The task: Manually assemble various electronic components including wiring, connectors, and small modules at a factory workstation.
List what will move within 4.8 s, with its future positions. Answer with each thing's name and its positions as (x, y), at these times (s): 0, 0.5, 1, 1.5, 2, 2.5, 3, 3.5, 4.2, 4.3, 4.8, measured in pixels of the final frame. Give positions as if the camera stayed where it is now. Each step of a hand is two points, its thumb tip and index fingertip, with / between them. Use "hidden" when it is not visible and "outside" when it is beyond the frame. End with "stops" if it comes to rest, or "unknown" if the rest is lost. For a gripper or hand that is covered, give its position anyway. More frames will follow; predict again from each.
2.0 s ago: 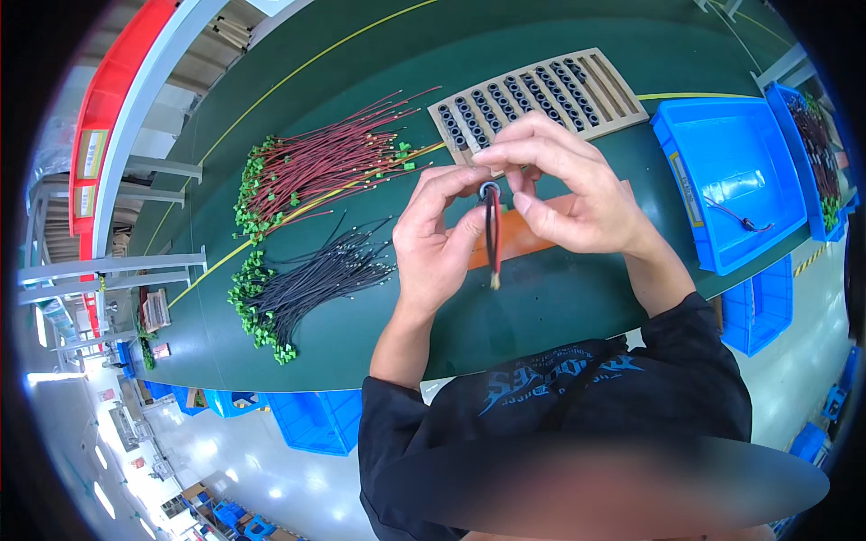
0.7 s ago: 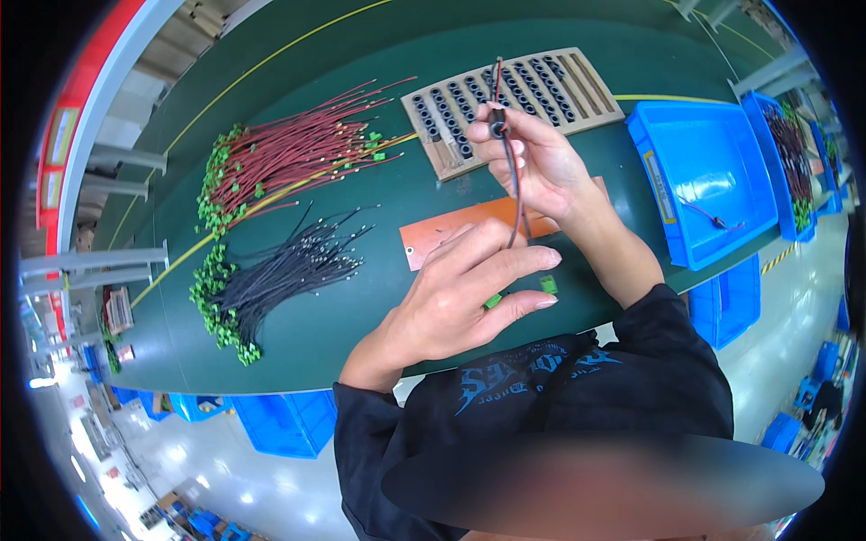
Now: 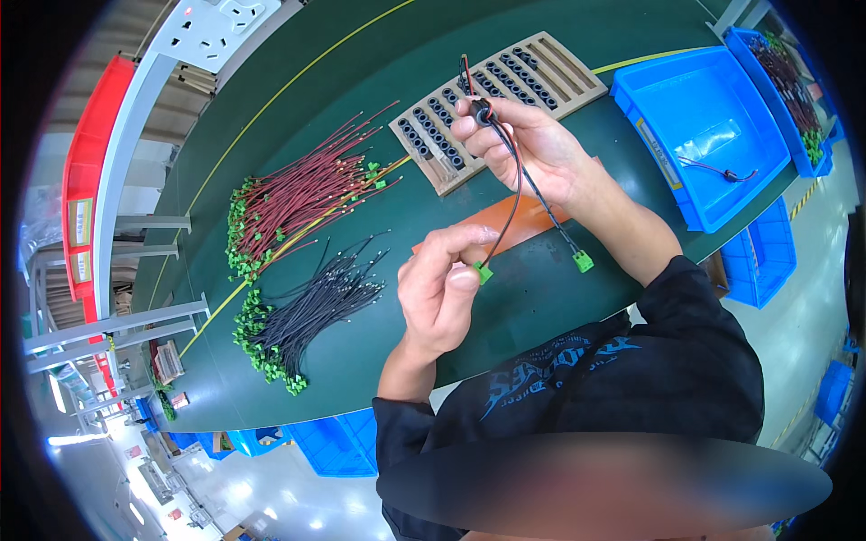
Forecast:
red and black cable assembly with ferrite core: (498, 133) (492, 143) (489, 147) (501, 128) (744, 130) (739, 142) stops
red and black cable assembly with ferrite core: (725, 173) (725, 173) (725, 173) (725, 173) (725, 173) (734, 186) (728, 166) (488, 200) (500, 185) (499, 184) (497, 178)
left hand: (472, 265)/(478, 238) (515, 267)/(506, 258) (532, 259)/(519, 245) (503, 246)/(493, 225) (547, 262)/(548, 227) (551, 268)/(559, 252) (548, 218)/(544, 189) (502, 204)/(515, 191) (489, 198)/(528, 176) (490, 193)/(520, 165) (512, 199)/(496, 174)
right hand: (489, 96)/(465, 107) (479, 100)/(457, 111) (479, 104)/(455, 116) (527, 86)/(499, 103) (737, 113)/(725, 111) (723, 196)/(723, 182) (683, 150)/(677, 132) (527, 101)/(504, 61) (493, 153)/(484, 166) (492, 157)/(482, 169) (493, 155)/(487, 163)

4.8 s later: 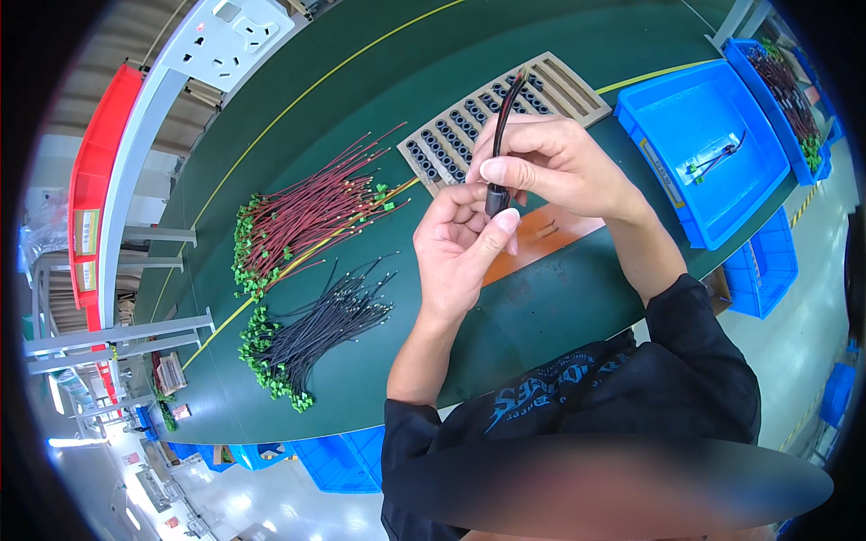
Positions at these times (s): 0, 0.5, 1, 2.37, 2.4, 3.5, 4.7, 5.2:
red and black cable assembly with ferrite core: (497, 200) (498, 193) (500, 171) (519, 196) (516, 196) (501, 219) (488, 162) (475, 184)
left hand: (507, 217)/(492, 193) (508, 224)/(497, 210) (514, 227)/(517, 203) (523, 225)/(521, 210) (522, 224)/(519, 210) (499, 214)/(505, 203) (513, 224)/(505, 192) (463, 182)/(477, 173)
right hand: (490, 176)/(484, 183) (489, 147)/(489, 166) (488, 121)/(494, 150) (502, 166)/(492, 171) (503, 169)/(491, 172) (520, 204)/(482, 157) (470, 130)/(471, 148) (466, 162)/(463, 176)

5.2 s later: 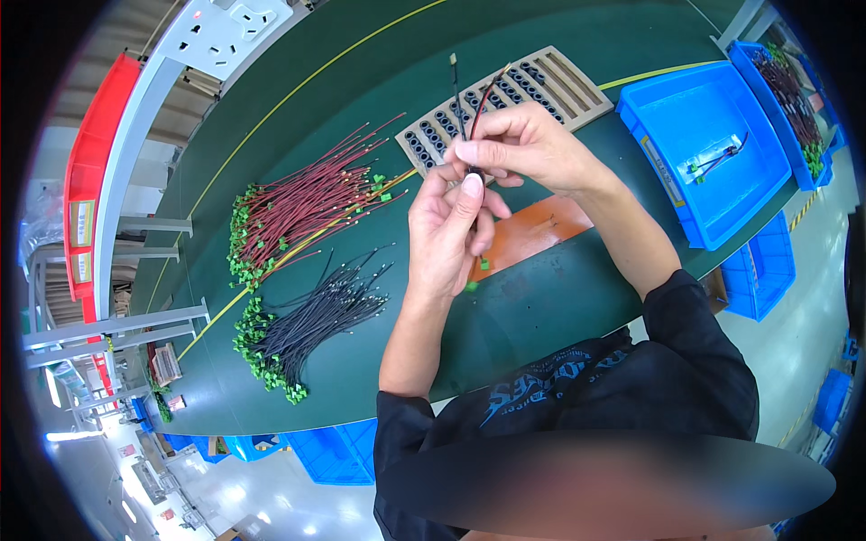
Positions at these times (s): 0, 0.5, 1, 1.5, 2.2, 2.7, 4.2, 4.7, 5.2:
red and black cable assembly with ferrite core: (474, 179) (516, 188) (521, 190) (520, 195) (535, 202) (508, 197) (740, 181) stops
left hand: (461, 175)/(476, 166) (503, 196)/(520, 194) (507, 200)/(524, 197) (505, 198)/(525, 195) (525, 207)/(542, 199) (479, 183)/(517, 176) (562, 279)/(562, 247) (451, 311)/(445, 305) (306, 255)/(305, 246)
right hand: (465, 156)/(461, 169) (500, 93)/(470, 101) (499, 87)/(464, 90) (494, 101)/(466, 118) (501, 93)/(472, 111) (480, 115)/(464, 135) (724, 131)/(730, 134) (702, 162)/(704, 135) (704, 170)/(706, 142)

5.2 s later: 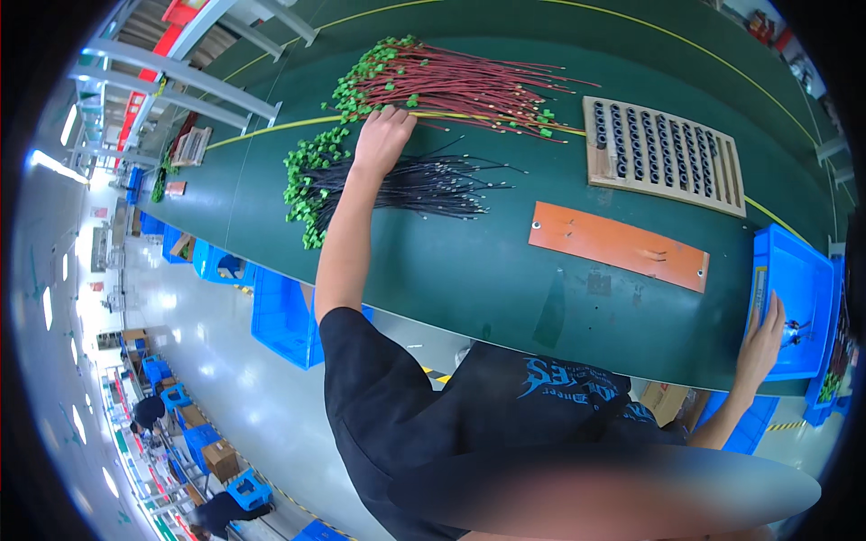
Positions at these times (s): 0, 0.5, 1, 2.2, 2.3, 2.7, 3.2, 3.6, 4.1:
red and black wire pair with green connectors: hidden hidden hidden (378, 149) (382, 153) (372, 136) (518, 193) (524, 228) (552, 245)
black cylindrical ferrite core: hidden hidden (696, 149) (694, 203) (692, 204) (694, 209) (629, 230) (630, 236) hidden
left hand: (403, 130)/(408, 123) (318, 76)/(323, 72) (391, 92)/(405, 76) (383, 157)/(393, 146) (377, 159)/(388, 147) (369, 142)/(375, 133) (537, 203)/(547, 195) (590, 242)/(590, 240) (590, 251)/(594, 259)
right hand: (761, 309)/(776, 290) (704, 188)/(707, 183) (693, 151)/(701, 149) (701, 204)/(698, 188) (698, 204)/(695, 187) (698, 207)/(694, 190) (632, 228)/(626, 196) (633, 238)/(623, 219) (620, 239)/(613, 222)

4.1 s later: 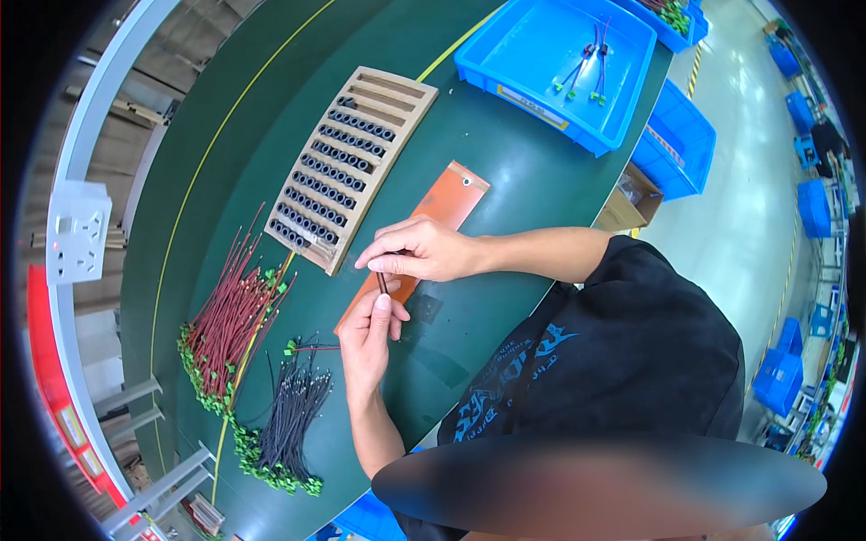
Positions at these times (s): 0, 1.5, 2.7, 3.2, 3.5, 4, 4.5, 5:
red and black wire pair with green connectors: (363, 329) (350, 322) (388, 251) (388, 250) (393, 257) (394, 310) (364, 269) (363, 250)
black cylindrical ferrite core: hidden (375, 258) (386, 200) (386, 196) (386, 230) (392, 284) (389, 285) (390, 272)
left hand: (382, 294)/(397, 285) (378, 268)/(386, 251) (382, 317)/(407, 314) (378, 324)/(408, 320) (398, 325)/(397, 313) (345, 261)/(343, 249) (339, 296)/(341, 289) (356, 307)/(349, 300)
right hand: (379, 265)/(361, 264) (377, 242)/(352, 251) (382, 179)/(364, 199) (382, 173)/(364, 193) (376, 212)/(366, 231) (376, 274)/(387, 290) (374, 273)/(385, 290) (375, 252)/(383, 276)

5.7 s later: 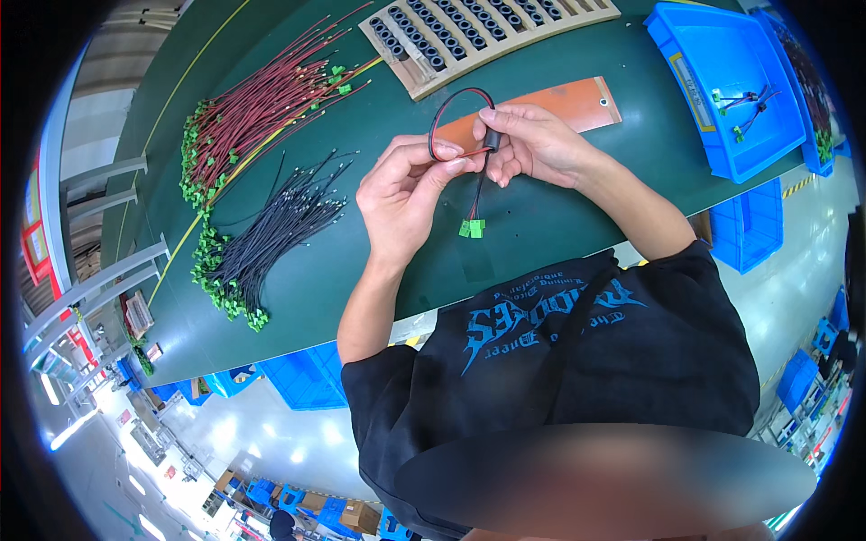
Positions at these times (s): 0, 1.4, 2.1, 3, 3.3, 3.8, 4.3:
red and black wire pair with green connectors: (486, 103) (464, 161) (480, 140) (460, 136) stops
black cylindrical ferrite core: (491, 137) (478, 137) (495, 126) (478, 130) stops
left hand: (453, 163)/(453, 153) (481, 160)/(460, 142) (455, 197)/(434, 152) (408, 151)/(420, 154) (411, 155)/(415, 151) (419, 173)/(418, 167) (426, 176)/(423, 160)
right hand: (491, 109)/(481, 138) (481, 138)/(454, 134) (533, 83)/(506, 114) (514, 101)/(487, 116) (506, 109)/(483, 121) (506, 103)/(483, 118) (510, 103)/(486, 119)

